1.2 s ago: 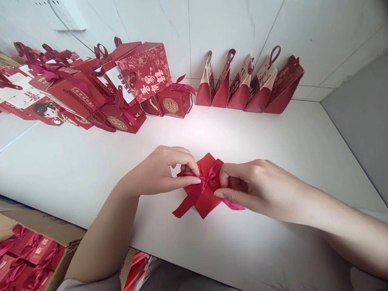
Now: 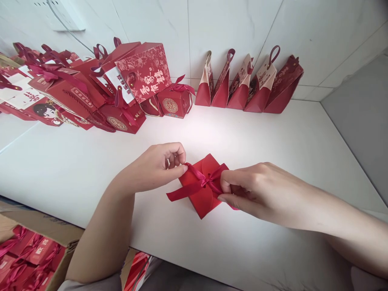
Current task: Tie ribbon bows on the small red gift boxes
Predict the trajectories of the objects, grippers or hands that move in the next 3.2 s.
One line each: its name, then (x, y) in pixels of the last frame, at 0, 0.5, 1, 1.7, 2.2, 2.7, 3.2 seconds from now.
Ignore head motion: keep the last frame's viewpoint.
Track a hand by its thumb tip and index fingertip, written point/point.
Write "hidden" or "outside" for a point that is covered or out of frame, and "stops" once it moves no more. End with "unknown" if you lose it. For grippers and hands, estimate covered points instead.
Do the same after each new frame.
small red gift box with ribbon bow: (205, 185) (204, 185) (204, 186) (204, 189) (205, 191) (207, 192) (211, 192)
left hand: (188, 167)/(181, 168) (195, 160)/(191, 166) (188, 164)/(189, 162) (190, 177)/(176, 185) (198, 170)/(190, 175) (202, 182)/(196, 182) (205, 190)/(198, 184)
right hand: (227, 194)/(240, 200) (228, 193)/(240, 199) (228, 193)/(241, 200) (231, 189)/(242, 194) (231, 185)/(226, 186) (234, 189)/(234, 191) (238, 196)/(236, 191)

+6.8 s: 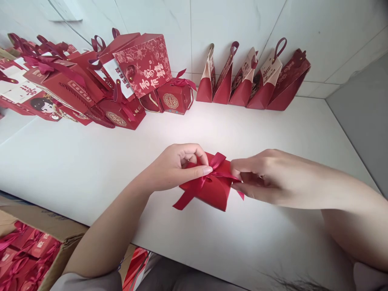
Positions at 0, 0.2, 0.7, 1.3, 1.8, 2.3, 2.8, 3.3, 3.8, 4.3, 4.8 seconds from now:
small red gift box with ribbon bow: (210, 180) (206, 178) (206, 178) (206, 176) (203, 171) (204, 173) (205, 174) (206, 177) (208, 181) (209, 186) (210, 185)
left hand: (210, 169)/(205, 171) (204, 167)/(201, 171) (200, 172)/(198, 174) (197, 171)/(196, 174) (195, 167)/(194, 169) (192, 162)/(198, 163) (197, 168)/(197, 165) (198, 170)/(195, 169) (202, 170)/(199, 170) (207, 180)/(203, 178) (204, 176)/(201, 175)
right hand: (241, 188)/(249, 192) (239, 170)/(233, 170) (230, 178)/(219, 176) (236, 159)/(227, 166) (241, 181)/(237, 191) (252, 197)/(259, 193) (228, 183)/(238, 195) (239, 187)/(260, 205) (244, 202)/(267, 210) (234, 191)/(251, 194) (246, 192)/(251, 206)

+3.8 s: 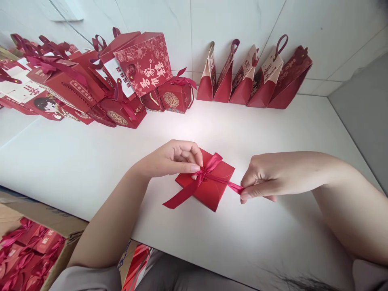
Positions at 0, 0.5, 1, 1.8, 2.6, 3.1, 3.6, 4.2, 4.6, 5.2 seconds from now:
small red gift box with ribbon bow: (207, 179) (209, 183) (209, 182) (210, 185) (215, 188) (215, 188) (215, 188) (215, 186) (212, 182) (210, 182)
left hand: (202, 168)/(199, 168) (206, 177)/(202, 175) (204, 174)/(200, 173) (202, 179)/(199, 177) (207, 193)/(201, 178) (207, 196)/(205, 179) (206, 195)/(205, 180) (205, 193)/(205, 179) (206, 191)/(203, 172) (205, 191)/(205, 174)
right hand: (243, 200)/(266, 207) (232, 188)/(250, 192) (245, 189)/(249, 203) (241, 182)/(232, 191) (253, 207)/(266, 216) (220, 167)/(224, 167) (229, 184)/(228, 179) (222, 175)/(233, 182) (225, 165)/(232, 166) (220, 184)/(221, 184)

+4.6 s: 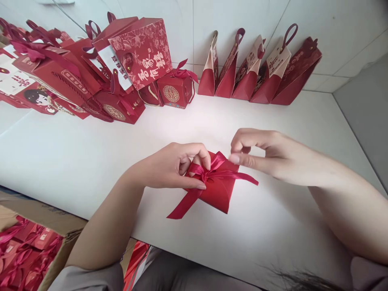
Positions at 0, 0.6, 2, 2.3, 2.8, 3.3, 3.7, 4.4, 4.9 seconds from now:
left hand: (208, 190)/(205, 171) (207, 190)/(207, 172) (208, 195)/(206, 181) (209, 195)/(206, 181) (208, 195)/(208, 178) (208, 168)/(208, 169) (208, 171)/(207, 168) (213, 170)/(209, 165) (210, 188)/(209, 173)
right hand: (229, 163)/(236, 164) (224, 183)/(224, 182) (259, 206)/(261, 214) (226, 162)/(222, 161) (223, 173)/(228, 168) (219, 181)/(219, 182) (219, 174)/(220, 180) (236, 191)/(243, 202) (226, 164)/(222, 161)

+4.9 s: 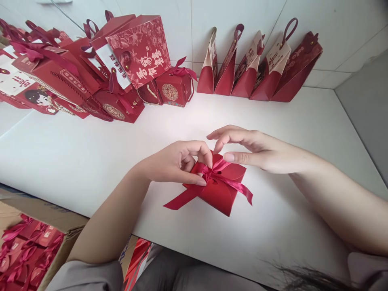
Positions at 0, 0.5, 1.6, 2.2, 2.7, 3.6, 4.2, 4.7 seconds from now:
small red gift box with ribbon bow: (218, 183) (216, 180) (209, 173) (209, 173) (212, 171) (211, 167) (210, 171) (211, 173)
left hand: (208, 185)/(208, 170) (207, 184)/(205, 173) (200, 168)/(197, 169) (194, 171)/(193, 170) (202, 154)/(202, 151) (201, 155)/(202, 157) (210, 161)/(204, 160) (205, 151)/(201, 152)
right hand: (224, 161)/(221, 158) (222, 168)/(232, 173) (220, 159)/(233, 172) (221, 160)/(236, 169) (225, 145)/(220, 162) (205, 200)/(185, 191) (223, 214)/(208, 219) (239, 260)/(236, 264)

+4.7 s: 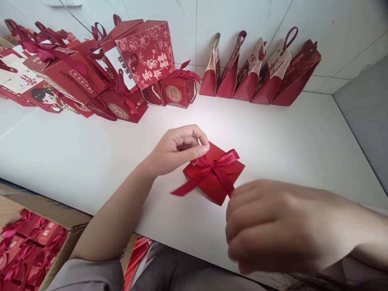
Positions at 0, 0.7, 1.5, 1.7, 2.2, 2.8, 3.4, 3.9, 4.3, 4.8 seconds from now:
small red gift box with ribbon bow: (214, 171) (214, 171) (219, 161) (221, 162) (223, 163) (223, 168) (222, 167) (216, 166) (216, 171) (214, 168)
left hand: (209, 150)/(205, 151) (207, 167)/(206, 149) (198, 158)/(191, 169) (203, 172)/(195, 181) (200, 178)/(183, 180) (194, 161)/(187, 163) (213, 158)/(197, 165) (206, 156)/(194, 164) (206, 164)/(186, 169) (207, 163)/(184, 170)
right hand: (241, 254)/(238, 258) (227, 162)/(234, 165) (224, 156)/(233, 165) (226, 154)/(237, 163) (230, 151)/(240, 162) (232, 154)/(245, 165) (229, 159)/(246, 162) (233, 155)/(237, 164) (229, 159)/(241, 166) (226, 158)/(239, 166)

